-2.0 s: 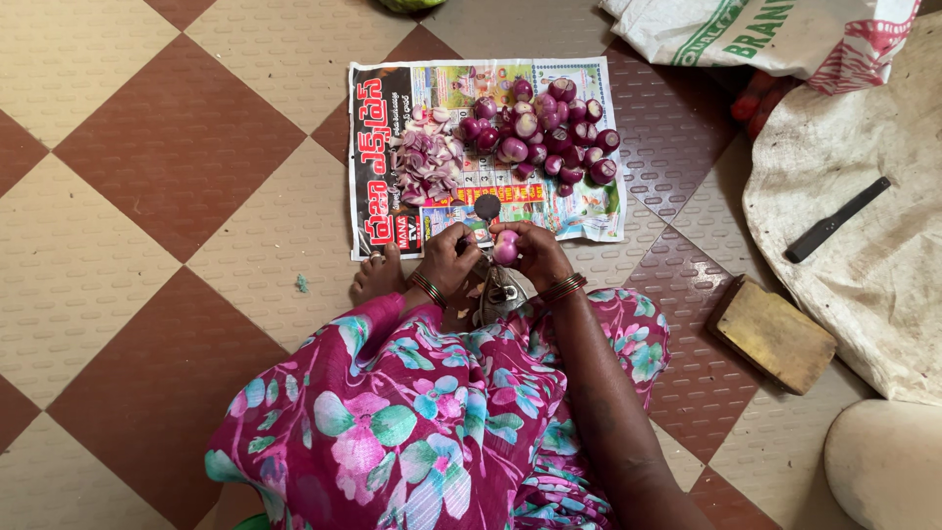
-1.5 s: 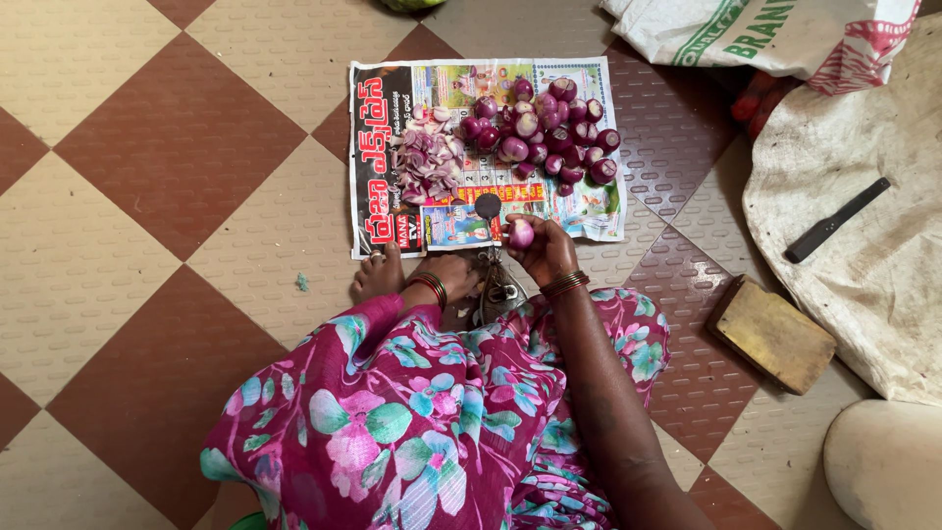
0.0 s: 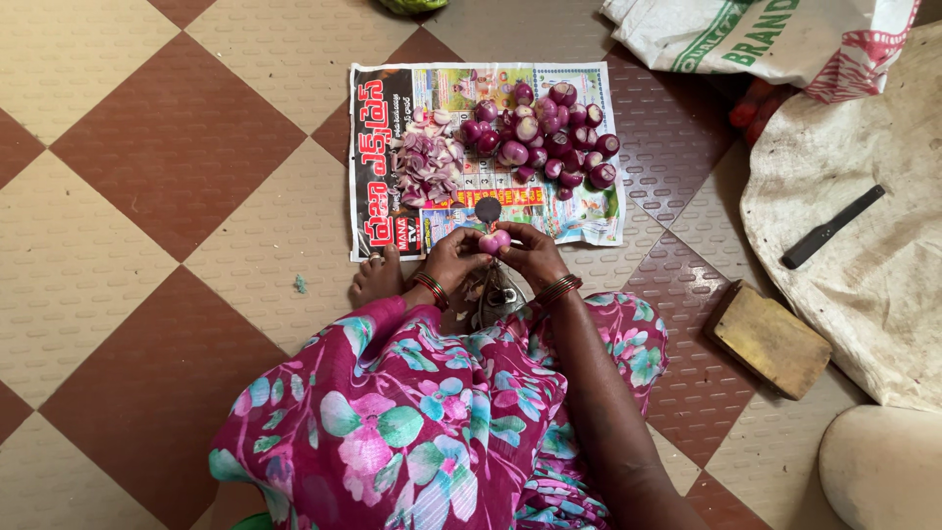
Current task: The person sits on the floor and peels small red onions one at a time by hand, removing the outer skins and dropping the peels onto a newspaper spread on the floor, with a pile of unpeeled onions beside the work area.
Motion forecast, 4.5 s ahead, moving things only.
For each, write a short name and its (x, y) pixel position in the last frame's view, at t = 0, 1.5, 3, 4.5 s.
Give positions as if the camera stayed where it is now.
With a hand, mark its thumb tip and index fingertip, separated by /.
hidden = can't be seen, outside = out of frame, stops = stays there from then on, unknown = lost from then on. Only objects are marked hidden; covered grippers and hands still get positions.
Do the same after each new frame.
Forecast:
small red onion: (499, 240) (513, 209) (507, 199) (507, 199)
left hand: (497, 254)/(493, 229) (470, 224)/(482, 218) (498, 238)/(494, 234) (499, 231)/(499, 227)
right hand: (501, 247)/(498, 224) (510, 194)/(518, 173) (501, 238)/(502, 234) (493, 231)/(494, 229)

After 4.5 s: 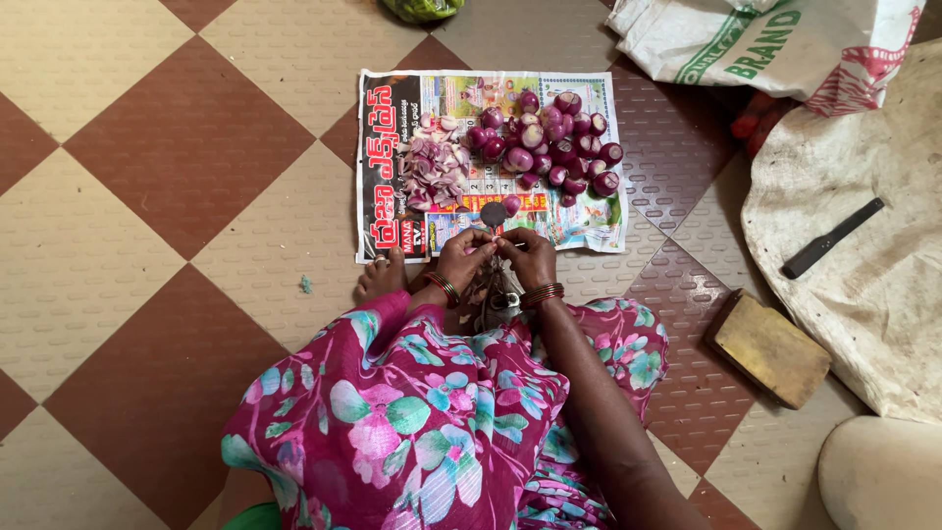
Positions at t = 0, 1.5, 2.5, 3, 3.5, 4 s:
red onion piece: hidden hidden (454, 159) (496, 260) (507, 246) (505, 239)
left hand: (503, 236)/(502, 233) (447, 151)/(450, 147) (466, 157)/(464, 135) (497, 264)/(506, 242) (506, 249)/(506, 235) (507, 245)/(504, 232)
right hand: (496, 236)/(497, 235) (515, 236)/(511, 228) (511, 229)/(506, 221) (506, 253)/(500, 248) (508, 251)/(505, 233) (499, 241)/(500, 226)

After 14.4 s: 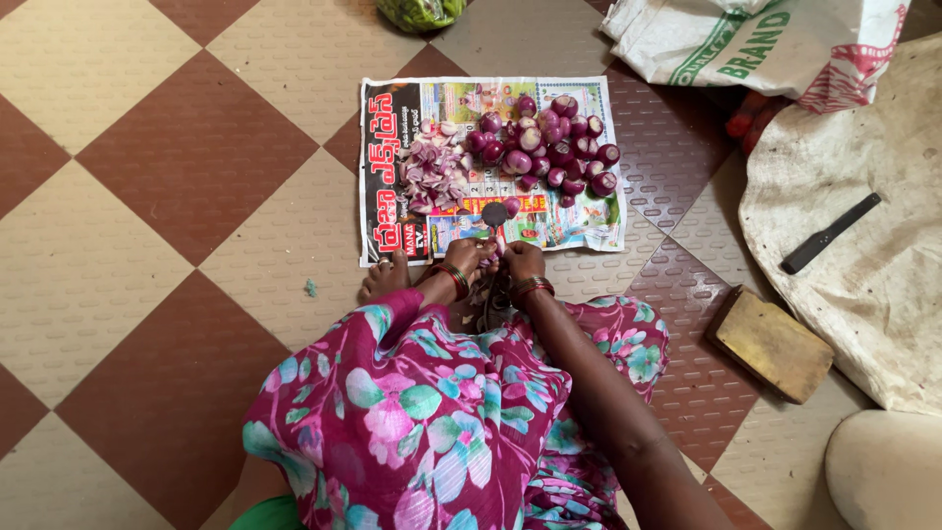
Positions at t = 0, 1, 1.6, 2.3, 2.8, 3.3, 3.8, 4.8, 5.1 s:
small red onion: (509, 208) (509, 208) (509, 208) (509, 208) (509, 208) (515, 209) (523, 237) (503, 251) (501, 247)
red onion piece: (492, 255) (491, 247) (489, 244) (486, 247) (461, 231) hidden hidden hidden hidden
left hand: (506, 233)/(509, 235) (506, 242)/(503, 237) (505, 234)/(502, 227) (506, 238)/(504, 231) (471, 203)/(472, 201) (448, 137)/(435, 118) (497, 228)/(498, 221) (502, 252)/(497, 233) (504, 253)/(501, 232)
right hand: (496, 234)/(493, 243) (496, 240)/(496, 234) (496, 233)/(497, 231) (491, 237)/(491, 237) (519, 214)/(520, 210) (509, 207)/(508, 181) (527, 244)/(528, 223) (503, 255)/(499, 239) (499, 252)/(496, 234)

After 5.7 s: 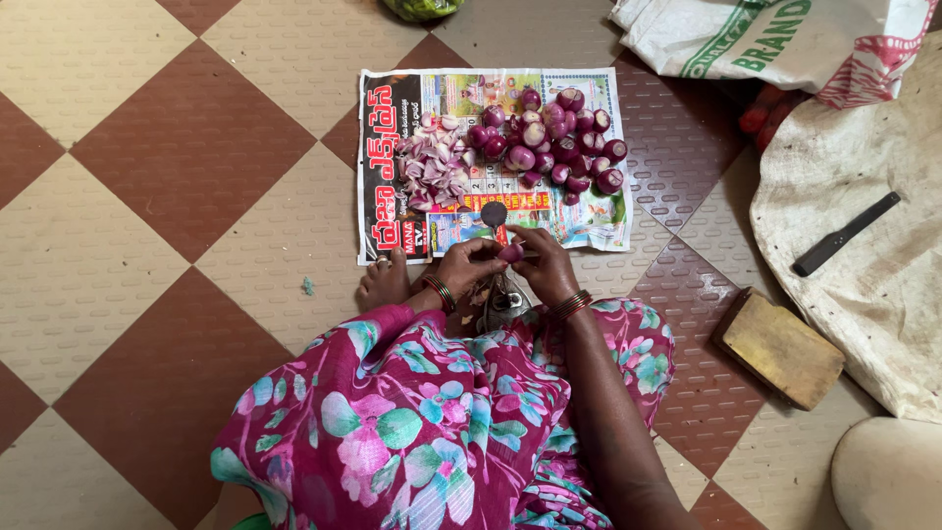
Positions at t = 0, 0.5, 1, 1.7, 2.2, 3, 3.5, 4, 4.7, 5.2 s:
small red onion: (509, 253) (503, 242) (503, 238) (503, 236) (500, 248) (496, 247) (497, 234) (498, 244) (491, 244) (489, 237)
left hand: (511, 262)/(511, 243) (505, 248)/(504, 233) (508, 235)/(507, 228) (505, 232)/(506, 217) (491, 227)/(499, 227) (500, 225)/(502, 222) (500, 220)/(499, 209) (507, 243)/(503, 224) (507, 228)/(507, 224) (509, 231)/(506, 216)
right hand: (513, 267)/(512, 232) (502, 252)/(504, 225) (502, 243)/(505, 221) (498, 229)/(499, 217) (497, 247)/(499, 227) (495, 229)/(495, 229) (492, 218)/(492, 215) (498, 245)/(500, 224) (496, 228)/(496, 230) (495, 215)/(496, 220)

